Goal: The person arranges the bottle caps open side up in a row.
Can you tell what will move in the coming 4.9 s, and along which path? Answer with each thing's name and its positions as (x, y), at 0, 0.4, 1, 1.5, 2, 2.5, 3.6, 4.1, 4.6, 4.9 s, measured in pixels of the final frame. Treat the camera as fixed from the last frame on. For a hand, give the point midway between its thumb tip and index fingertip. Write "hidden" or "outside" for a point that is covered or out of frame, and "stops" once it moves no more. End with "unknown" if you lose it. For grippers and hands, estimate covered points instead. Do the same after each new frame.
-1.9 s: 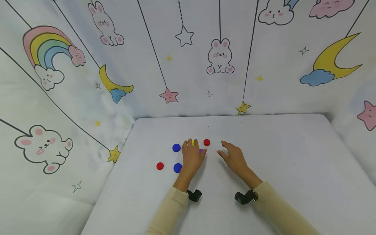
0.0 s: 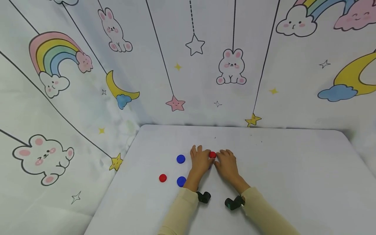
red bottle cap: (213, 155) (212, 154) (211, 155) (212, 157) (214, 155) (224, 160) (232, 163) (232, 162) (229, 171) (228, 173)
left hand: (213, 156) (213, 155) (211, 156) (212, 158) (214, 156) (225, 162) (231, 165) (233, 165) (229, 173) (229, 175)
right hand: (217, 158) (216, 156) (214, 155) (213, 158) (215, 156) (224, 162) (232, 163) (233, 163) (231, 173) (230, 175)

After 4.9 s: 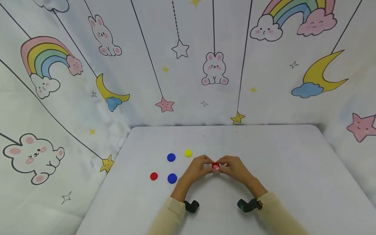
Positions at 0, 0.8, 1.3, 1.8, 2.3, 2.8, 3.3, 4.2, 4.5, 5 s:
black bottle cap: (184, 182) (184, 182) (184, 182) (184, 182) (184, 182) (184, 182) (184, 182) (194, 170) (194, 171) (200, 172)
left hand: (217, 168) (216, 170) (206, 158) (194, 166) (189, 173) (186, 184) (186, 182) (196, 174) (194, 173) (201, 169)
right hand: (217, 168) (218, 171) (218, 160) (211, 163) (201, 169) (191, 180) (186, 183) (195, 173) (194, 173) (201, 173)

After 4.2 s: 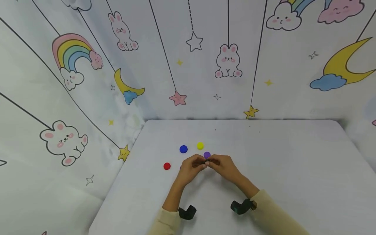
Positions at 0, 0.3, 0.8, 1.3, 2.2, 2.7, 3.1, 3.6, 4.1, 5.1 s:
black bottle cap: (206, 161) (206, 162) (211, 163) (229, 161) (235, 163) stops
left hand: (208, 165) (206, 163) (212, 160) (231, 164) (234, 164) (233, 164) (233, 160) (214, 162) (192, 169) (187, 170)
right hand: (207, 163) (206, 164) (213, 164) (231, 164) (237, 166) (237, 165) (235, 161) (229, 161) (228, 162) (216, 165)

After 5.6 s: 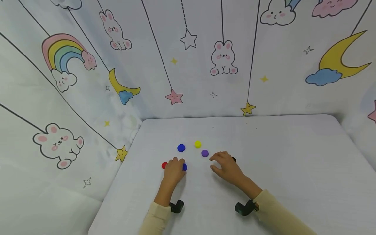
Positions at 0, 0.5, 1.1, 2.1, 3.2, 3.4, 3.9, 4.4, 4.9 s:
blue bottle cap: (184, 167) (184, 167) (183, 168) (182, 167) (204, 162) (209, 161) (217, 156) (222, 157) (222, 157)
left hand: (186, 168) (186, 168) (180, 171) (182, 169) (205, 165) (210, 164) (218, 158) stops
right hand: (212, 164) (207, 168) (186, 169) (185, 168) (206, 165) (211, 165) (219, 157) (223, 156) (222, 156)

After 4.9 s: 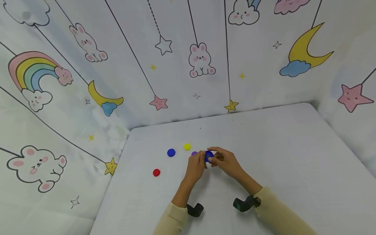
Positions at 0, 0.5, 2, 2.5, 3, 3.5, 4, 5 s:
blue bottle cap: (209, 157) (213, 158) (229, 157) stops
left hand: (208, 157) (212, 156) (229, 159) (227, 159) (229, 159) (228, 159) (227, 160) (180, 158)
right hand: (210, 155) (214, 159) (232, 159) (231, 160) (233, 160) (233, 160) (232, 160) (219, 155)

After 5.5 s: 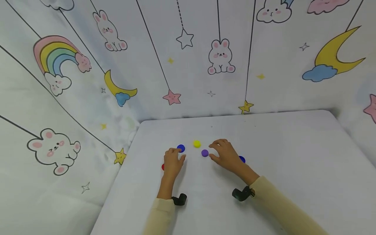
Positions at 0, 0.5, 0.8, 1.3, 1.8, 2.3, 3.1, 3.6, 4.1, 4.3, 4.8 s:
yellow bottle cap: (197, 144) (197, 144) (197, 144) (198, 145) (199, 144) (198, 144) (202, 146) (207, 143) (213, 142) (217, 147) (227, 148)
left hand: (184, 153) (190, 145) (195, 145) (199, 145) (199, 146) (198, 145) (203, 148) (209, 145) (215, 142) (219, 142) (228, 146)
right hand: (211, 152) (203, 148) (203, 147) (203, 146) (202, 145) (201, 144) (204, 147) (209, 145) (216, 144) (220, 146) (228, 149)

